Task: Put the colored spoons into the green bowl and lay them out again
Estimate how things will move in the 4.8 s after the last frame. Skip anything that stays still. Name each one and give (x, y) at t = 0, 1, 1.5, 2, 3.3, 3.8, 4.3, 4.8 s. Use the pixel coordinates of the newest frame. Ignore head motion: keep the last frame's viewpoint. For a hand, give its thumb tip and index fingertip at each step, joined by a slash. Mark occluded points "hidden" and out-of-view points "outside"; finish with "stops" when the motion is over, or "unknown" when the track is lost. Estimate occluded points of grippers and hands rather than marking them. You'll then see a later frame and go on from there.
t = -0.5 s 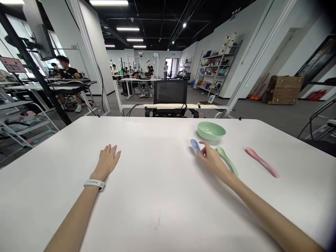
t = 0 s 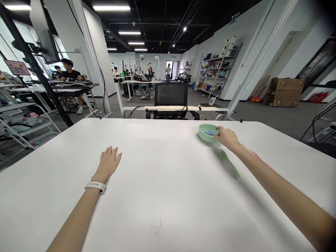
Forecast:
blue spoon: (215, 135) (217, 137) (217, 137) (217, 137) (206, 160) (193, 161) (195, 159) (229, 160)
right hand: (215, 134)/(216, 130) (232, 160)/(225, 158) (235, 142)/(228, 138) (213, 131)/(216, 134) (210, 163)/(212, 166) (198, 165)/(200, 167) (196, 160)/(201, 159) (229, 161)/(231, 166)

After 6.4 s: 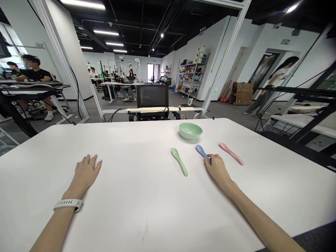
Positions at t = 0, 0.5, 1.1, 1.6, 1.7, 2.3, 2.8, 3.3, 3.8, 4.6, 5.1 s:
blue spoon: (206, 156) (206, 156) (207, 157) (207, 157) (207, 157) (207, 157) (210, 147) (194, 131) (197, 134) (197, 134) (194, 133)
right hand: (206, 157)/(204, 156) (205, 158)/(205, 156) (207, 149)/(202, 147) (207, 150)/(202, 148) (207, 150)/(202, 148) (206, 146)/(207, 148) (204, 143)/(206, 144) (193, 130)/(195, 127) (205, 131)/(205, 126) (209, 143)/(204, 141) (193, 131)/(194, 134)

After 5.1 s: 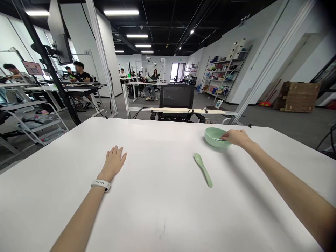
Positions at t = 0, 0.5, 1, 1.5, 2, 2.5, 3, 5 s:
blue spoon: (223, 140) (227, 133) (235, 165) (234, 168) stops
pink spoon: (278, 173) (278, 173) (278, 173) (278, 173) (278, 173) (271, 167) (244, 158) (210, 163)
right hand: (221, 137)/(223, 141) (231, 135)/(228, 135) (233, 164)/(234, 163) (233, 167)/(232, 163) (233, 167)/(233, 163) (266, 165)/(268, 164) (240, 161)/(242, 164) (212, 163)/(210, 170)

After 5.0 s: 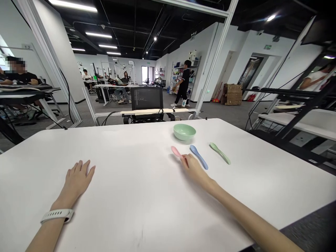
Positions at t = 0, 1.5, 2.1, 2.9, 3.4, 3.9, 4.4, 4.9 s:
pink spoon: (181, 157) (172, 161) stops
right hand: (181, 156)/(180, 163) (189, 146)/(189, 146) (215, 150)/(222, 156) (223, 153)/(224, 155) (217, 145)/(215, 144) (200, 150)/(195, 148) stops

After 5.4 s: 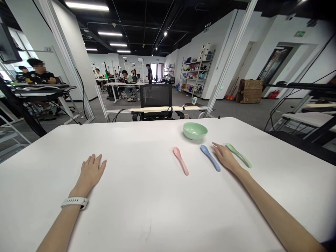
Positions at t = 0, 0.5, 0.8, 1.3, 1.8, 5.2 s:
blue spoon: (211, 157) (212, 149) (205, 128) (196, 133) (201, 133) (210, 152)
right hand: (213, 147)/(209, 145) (209, 151)/(207, 145) (203, 129)/(204, 126) (198, 131)/(196, 130) (220, 141)/(219, 134) (208, 155)/(213, 154)

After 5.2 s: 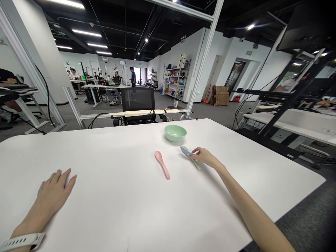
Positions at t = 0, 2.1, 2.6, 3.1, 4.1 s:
blue spoon: (190, 153) (210, 151) stops
right hand: (188, 156)/(192, 154) (204, 149)/(208, 150) (205, 147)/(208, 151) (205, 147)/(208, 150) (191, 150)/(186, 149)

